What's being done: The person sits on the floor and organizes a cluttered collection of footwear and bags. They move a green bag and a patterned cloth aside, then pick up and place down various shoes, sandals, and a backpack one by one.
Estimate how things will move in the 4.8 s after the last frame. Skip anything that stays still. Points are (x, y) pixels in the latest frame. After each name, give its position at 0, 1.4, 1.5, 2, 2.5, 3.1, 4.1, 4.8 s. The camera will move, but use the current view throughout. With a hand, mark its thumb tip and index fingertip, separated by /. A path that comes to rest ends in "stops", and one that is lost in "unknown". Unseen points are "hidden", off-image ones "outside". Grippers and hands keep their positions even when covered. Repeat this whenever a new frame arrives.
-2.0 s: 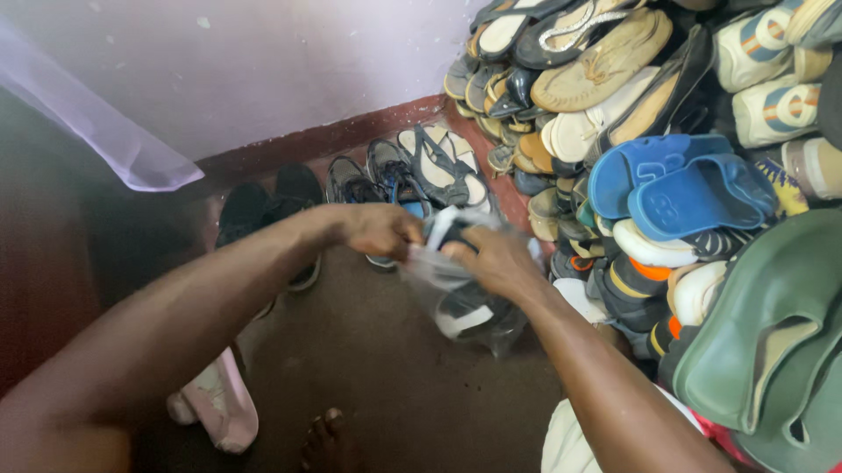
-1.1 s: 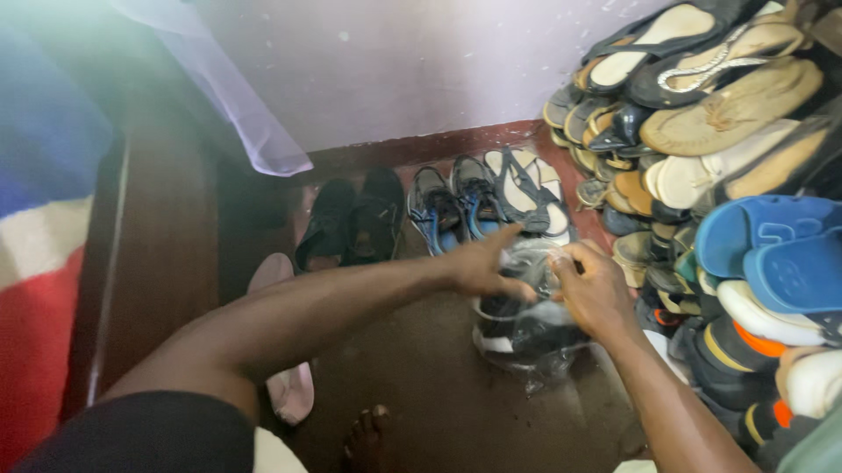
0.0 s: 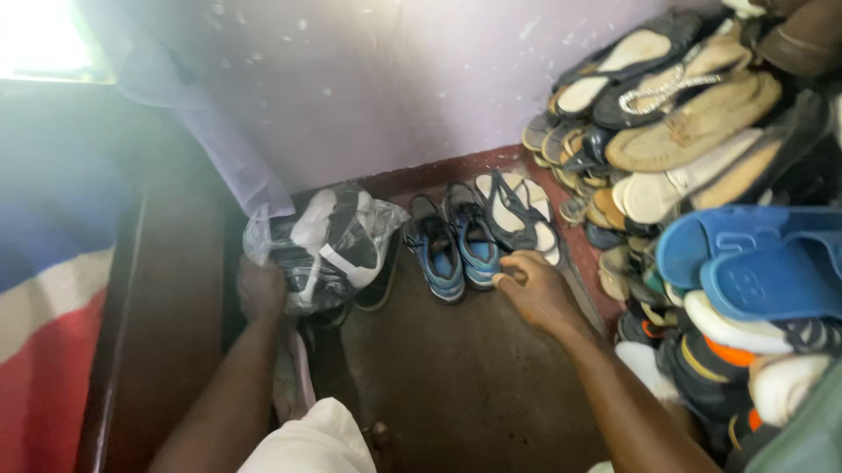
clear plastic bag of shoes: (326, 247) (315, 279) stops
pair of green rubber sandals: (809, 427) outside outside (545, 371) (550, 357) (569, 360) stops
blue slide sandal: (776, 282) (776, 282) (776, 282) (776, 282) (776, 282) (814, 340) (752, 286) (705, 306)
blue slide sandal: (724, 236) (724, 236) (724, 236) (724, 236) (724, 236) (724, 236) (689, 266) (637, 306)
left hand: (268, 265)/(252, 257) (620, 272)/(622, 247) (607, 248)/(612, 230) (576, 210)/(581, 192) (600, 219)/(592, 198) (594, 222)/(597, 205) (598, 226)/(587, 209) (575, 224)/(580, 214)
right hand: (495, 280)/(502, 262) outside outside (570, 370)/(574, 364) (580, 343)/(582, 340) outside (746, 286)/(754, 287) (700, 296)/(708, 273)

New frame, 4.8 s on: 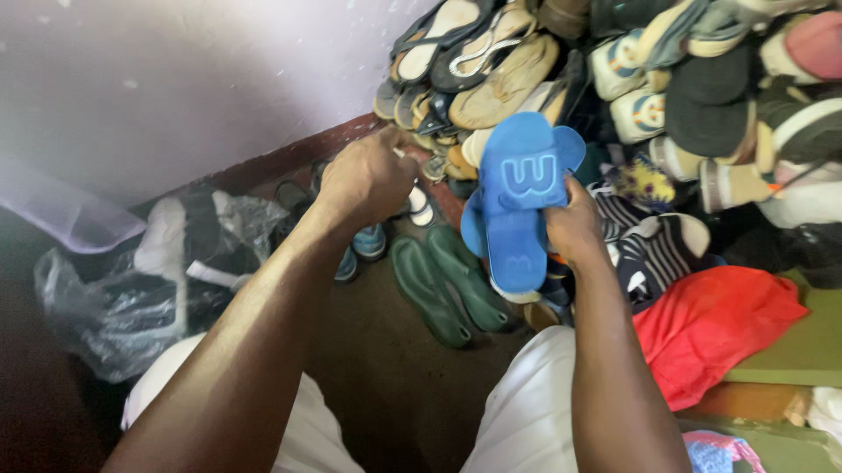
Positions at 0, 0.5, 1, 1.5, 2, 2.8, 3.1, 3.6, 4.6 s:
blue slide sandal: (518, 200) (416, 335) (388, 268) (381, 301) (391, 322) (407, 320) (419, 305) stops
blue slide sandal: (479, 217) (419, 372) (435, 361) stops
left hand: (409, 159)/(416, 151) (388, 160)/(387, 145) (393, 161)/(388, 146) (403, 166)/(393, 143) (409, 163)/(397, 146) (449, 168)/(438, 143) (460, 171)/(452, 143) (504, 142)/(500, 98) (479, 143)/(475, 101)
right hand: (533, 198)/(536, 178) (433, 322)/(415, 308) (415, 286)/(409, 270) (415, 306)/(404, 296) (417, 323)/(404, 309) (391, 350)/(395, 324) (453, 238)/(463, 219) (590, 160)/(591, 153) outside

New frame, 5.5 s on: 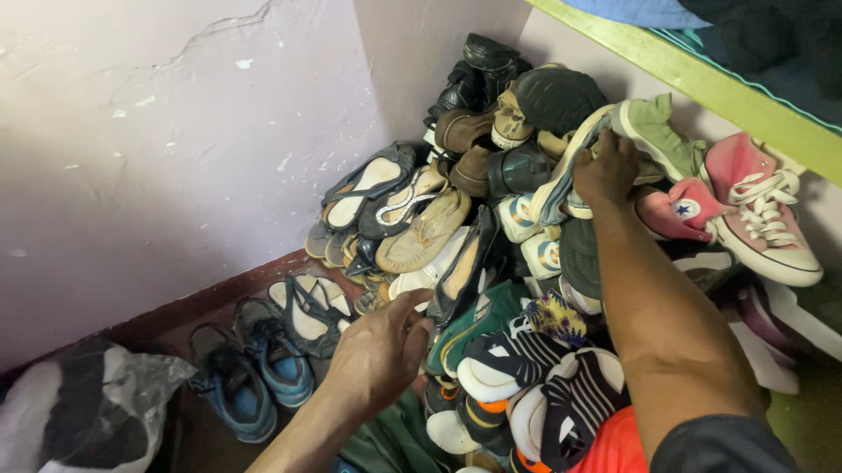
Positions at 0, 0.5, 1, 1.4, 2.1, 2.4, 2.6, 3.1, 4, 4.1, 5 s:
clear plastic bag of shoes: (89, 410) (89, 410) (89, 410) (89, 410) (35, 401) (33, 403) (26, 415) (129, 343) stops
black sandals with cream insoles: (366, 188) (366, 188) (366, 188) (366, 188) (366, 188) (366, 188) (366, 188) (366, 188) (366, 188) (366, 188) (355, 160)
left hand: (424, 325)/(427, 290) (428, 378)/(435, 360) (334, 364)/(343, 333) (203, 353)/(202, 325) (148, 416)/(157, 376) (181, 391)/(182, 357) (174, 413)/(170, 380) (262, 385)/(268, 361) (281, 255)/(284, 256) (270, 281)/(271, 283) (346, 182)/(349, 189)
right hand: (581, 154)/(605, 125) (554, 238)/(550, 224) (378, 332)/(375, 325) (322, 379)/(325, 361) (263, 398)/(272, 342) (251, 389)/(256, 349) (247, 397)/(260, 367) (282, 417)/(283, 396) (398, 306)/(399, 304) (396, 307)/(397, 304) (382, 314)/(388, 305)

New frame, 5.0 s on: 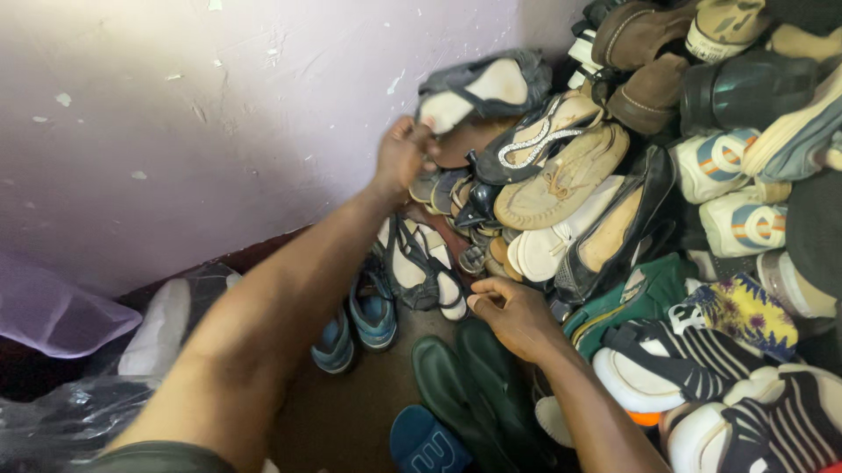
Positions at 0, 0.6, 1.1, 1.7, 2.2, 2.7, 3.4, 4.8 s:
black sandals with cream insoles: (480, 92) (391, 294) (411, 250) (413, 256) (458, 294) stops
black sandals with rhinestone straps: (537, 141) (537, 141) (537, 141) (537, 141) (539, 126) (543, 137) (566, 164) (624, 163)
left hand: (430, 121)/(433, 130) (363, 212)/(369, 235) (382, 276)/(381, 277) (390, 220)/(386, 232) (493, 159)/(471, 157) (490, 159)/(484, 165) (541, 195)/(537, 204) (443, 165)/(444, 154)
right hand: (470, 300)/(476, 286) (412, 321)/(421, 315) (439, 281)/(448, 269) (444, 243)/(440, 249) (569, 220)/(572, 209) (559, 245)/(556, 233) (576, 224)/(545, 230) (653, 231)/(649, 207)

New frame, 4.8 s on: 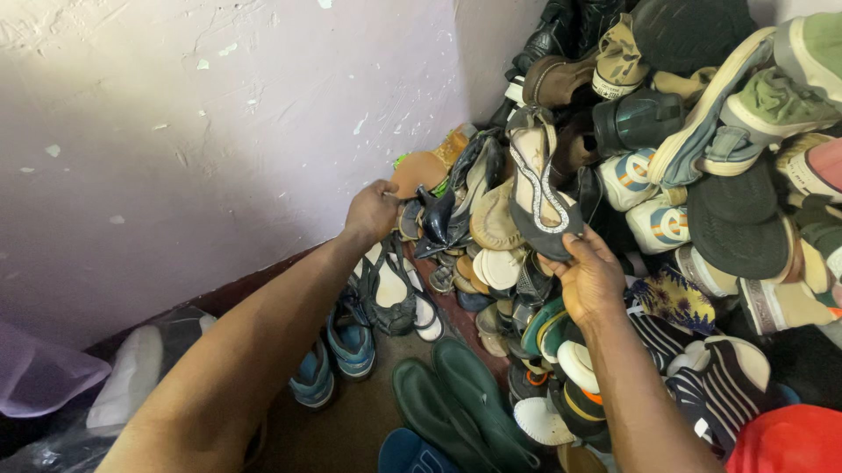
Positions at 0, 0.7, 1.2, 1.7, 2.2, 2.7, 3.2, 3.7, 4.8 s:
black sandals with rhinestone straps: (539, 184) (430, 222) (404, 235) (406, 276) (409, 300) (406, 331) (406, 340) (397, 346) (404, 374)
left hand: (393, 198)/(394, 189) (433, 201)/(420, 210) (412, 219)/(407, 224) (407, 273)/(407, 267) (414, 287)/(411, 281) (414, 320)/(414, 314) (413, 337)/(418, 331) (405, 343)/(409, 337) (427, 275)/(432, 268)
right hand: (570, 237)/(566, 219) (449, 283)/(459, 256) (506, 256)/(504, 248) (486, 268)/(481, 258) (441, 304)/(441, 292) (430, 289)/(450, 254) (432, 310)/(437, 273) (436, 327)/(450, 304) (394, 343)/(410, 318)

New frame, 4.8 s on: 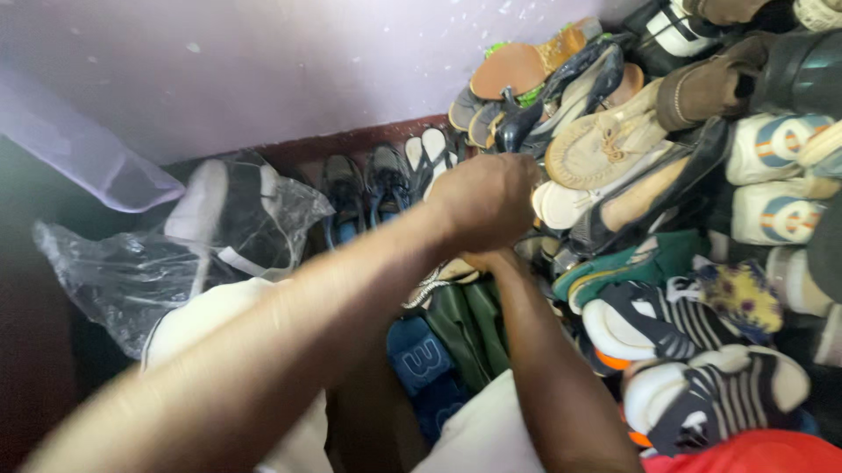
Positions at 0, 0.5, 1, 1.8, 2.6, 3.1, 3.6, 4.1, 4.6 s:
black sandals with rhinestone straps: (445, 279) (471, 271) stops
red cloth bag: (750, 453) (750, 453) (750, 453) (750, 453) (773, 468) outside (672, 328) (686, 309) (814, 318)
left hand: (516, 198)/(521, 191) (553, 263)/(555, 211) (658, 363)/(623, 262) outside/(708, 417) outside/(720, 442) outside/(752, 453) (792, 445)/(736, 385) (787, 415)/(754, 367) outside/(825, 400)
right hand: (443, 246)/(464, 226) (500, 247)/(494, 237) (614, 339)/(611, 317) (537, 434)/(549, 406) (721, 471)/outside outside outside outside/(713, 420) outside

